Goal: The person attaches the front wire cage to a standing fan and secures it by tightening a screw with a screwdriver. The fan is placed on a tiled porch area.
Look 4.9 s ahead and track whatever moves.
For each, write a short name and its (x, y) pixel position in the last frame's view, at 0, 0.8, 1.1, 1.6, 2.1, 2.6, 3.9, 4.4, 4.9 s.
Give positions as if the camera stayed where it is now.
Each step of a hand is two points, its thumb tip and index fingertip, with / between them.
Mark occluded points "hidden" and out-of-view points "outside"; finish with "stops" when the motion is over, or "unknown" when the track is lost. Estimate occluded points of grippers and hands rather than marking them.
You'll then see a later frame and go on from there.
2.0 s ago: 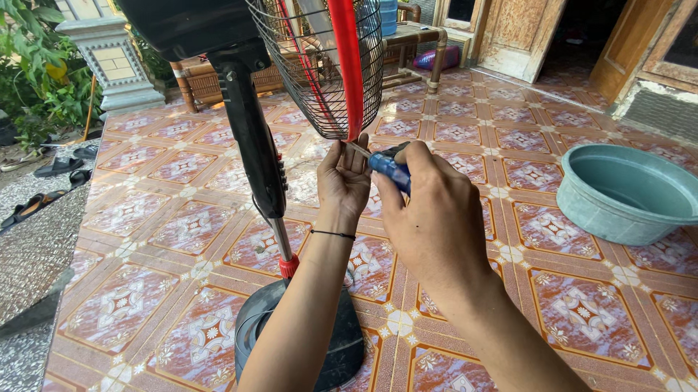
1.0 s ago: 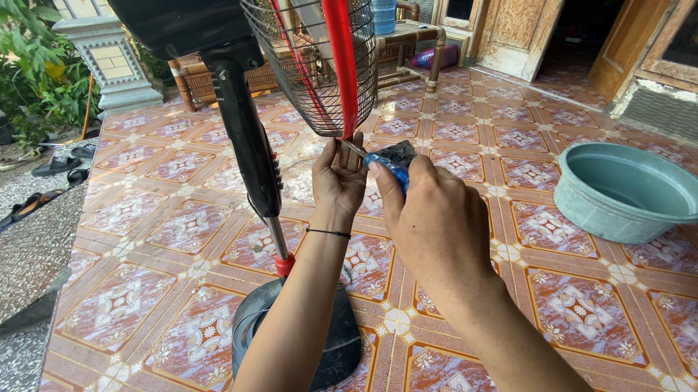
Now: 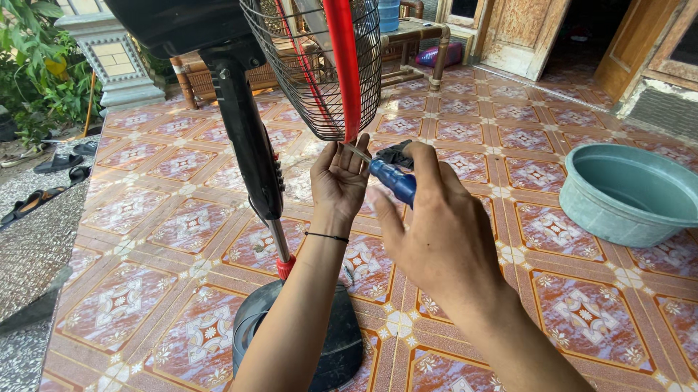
blue-handled screwdriver: (386, 173) (379, 178) (375, 179) (377, 180) (377, 177) (377, 184) stops
red-rimmed wire fan cage: (339, 61) (342, 65) (344, 63) (349, 61) (353, 60) (358, 60) (347, 58) stops
left hand: (330, 143)/(342, 140) (331, 144)/(343, 141) (332, 145)/(346, 140) (333, 142)/(346, 140) (332, 142)/(347, 135) (334, 142)/(348, 136) (330, 139)/(344, 129) (327, 140)/(344, 128) (327, 137)/(339, 126)
right hand: (374, 189)/(406, 160) (380, 191)/(403, 203) (373, 195)/(392, 183) (380, 197)/(396, 189) (380, 193)/(401, 197) (378, 189)/(400, 211) (372, 193)/(389, 193) (369, 192)/(391, 196) (369, 194)/(388, 201)

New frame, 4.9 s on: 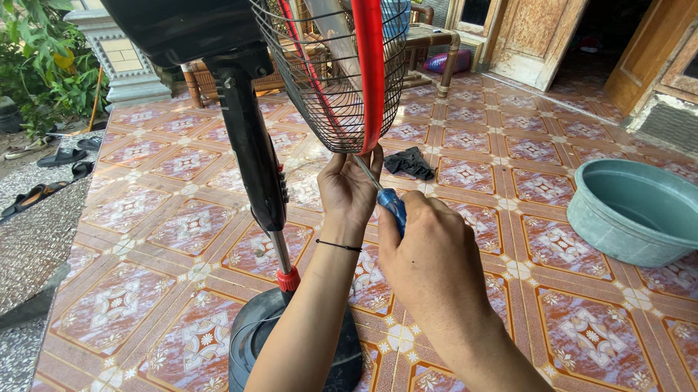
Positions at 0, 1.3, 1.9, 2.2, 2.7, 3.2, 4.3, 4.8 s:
blue-handled screwdriver: (388, 199) (384, 190) (385, 184) (391, 188) (390, 185) (390, 188) (394, 185) (391, 180)
red-rimmed wire fan cage: (362, 65) (374, 63) (372, 64) (375, 66) (374, 70) (369, 73) (374, 69) (379, 70)
left hand: (337, 145)/(350, 134) (346, 151)/(356, 141) (345, 150)/(355, 147) stops
right hand: (382, 210)/(401, 217) (380, 215)/(400, 195) (391, 194)/(409, 203) (391, 204)/(410, 198) (390, 201)/(414, 211) (380, 200)/(409, 196) (396, 203)/(419, 197) (389, 195)/(414, 194)

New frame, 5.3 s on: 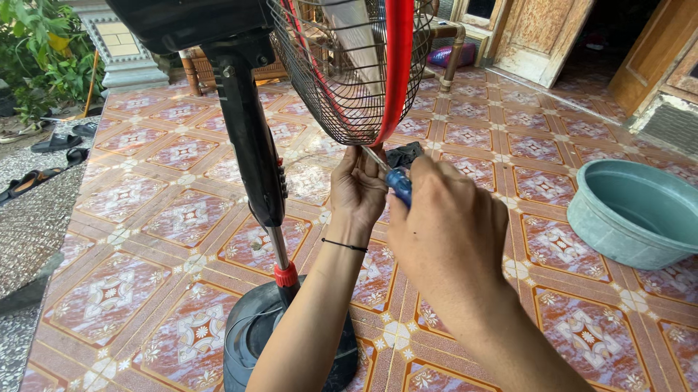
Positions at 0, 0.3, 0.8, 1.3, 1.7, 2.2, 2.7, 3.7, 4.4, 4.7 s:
red-rimmed wire fan cage: (386, 62) (372, 61) (388, 65) (396, 62) (397, 63) (396, 62) (403, 58) (403, 61) (401, 64) (397, 66)
right hand: (396, 202)/(417, 193) (372, 219)/(415, 191) (393, 193)/(417, 194) (375, 216)/(415, 172) (388, 201)/(424, 191) (391, 193)/(394, 168) (424, 199)/(421, 178) (406, 195)/(427, 181) (401, 198)/(413, 181) (402, 173)/(422, 176)

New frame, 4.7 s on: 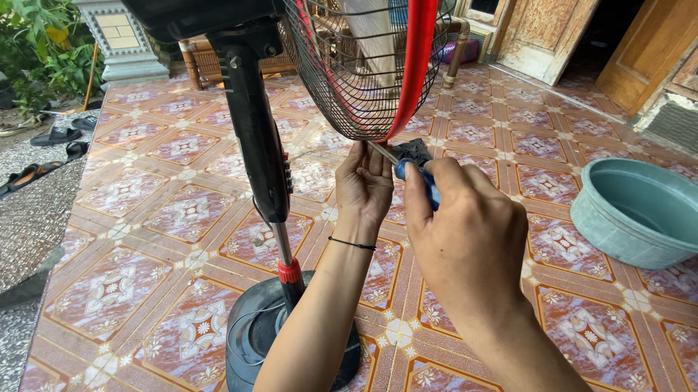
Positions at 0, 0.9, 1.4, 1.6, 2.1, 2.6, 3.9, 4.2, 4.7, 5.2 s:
blue-handled screwdriver: (407, 170) (413, 189) (408, 185) (414, 181) (414, 183) (413, 188) (411, 184) (412, 181) stops
red-rimmed wire fan cage: (401, 60) (409, 62) (405, 63) (398, 64) (400, 63) (413, 60) stops
right hand: (409, 169)/(429, 172) (402, 214)/(429, 200) (403, 196)/(423, 194) (423, 180)/(422, 212) (413, 198)/(435, 199) (414, 205)/(436, 182) (409, 205)/(431, 184) (409, 186)/(429, 205) (413, 194)/(439, 197) (415, 191)/(442, 182)

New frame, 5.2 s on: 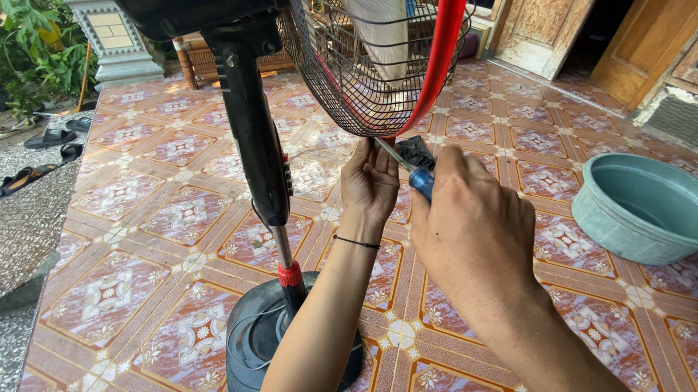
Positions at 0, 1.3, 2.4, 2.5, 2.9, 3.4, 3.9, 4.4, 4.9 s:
blue-handled screwdriver: (420, 180) (414, 161) (427, 173) (425, 166) (405, 161) (428, 183) (409, 160) (428, 189) (419, 182)
red-rimmed wire fan cage: (418, 58) (426, 43) (415, 47) (413, 44) (411, 44) (414, 44) (405, 44) stops
right hand: (419, 192)/(447, 183) (424, 178)/(443, 186) (417, 186)/(443, 171) (431, 181)/(448, 173) (430, 194)/(433, 180) (414, 157)/(409, 183) (442, 201)/(441, 177) (413, 168)/(421, 196) (399, 201)/(429, 203)

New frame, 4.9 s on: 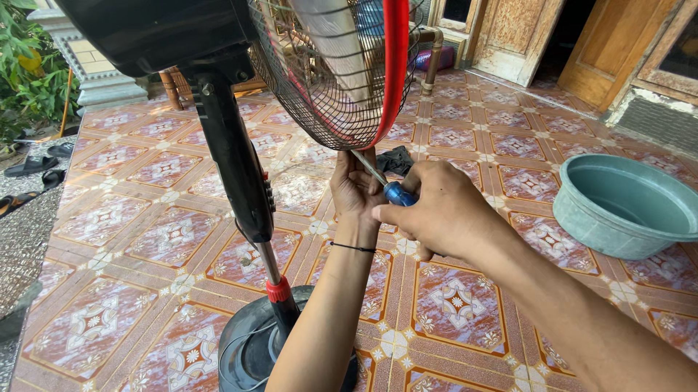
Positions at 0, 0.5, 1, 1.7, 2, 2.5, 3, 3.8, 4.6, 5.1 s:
blue-handled screwdriver: (394, 192) (409, 191) (450, 179) (387, 148) (382, 158) (364, 145) (337, 98) outside outside outside
red-rimmed wire fan cage: (377, 62) (371, 72) (317, 69) (285, 15) (302, 16) outside outside outside outside outside
left hand: (339, 145)/(355, 141) (337, 147)/(357, 146) (331, 159)/(313, 125) (325, 171)/(344, 140) (289, 172)/(337, 143) (346, 155)/(288, 142) (355, 100)/(278, 86) unknown
right hand: (376, 211)/(406, 212) (405, 166)/(398, 183) (435, 149)/(430, 169) (334, 174)/(369, 87) (345, 163)/(376, 93) (352, 121)/(336, 145) (325, 68)/(308, 85) outside outside outside

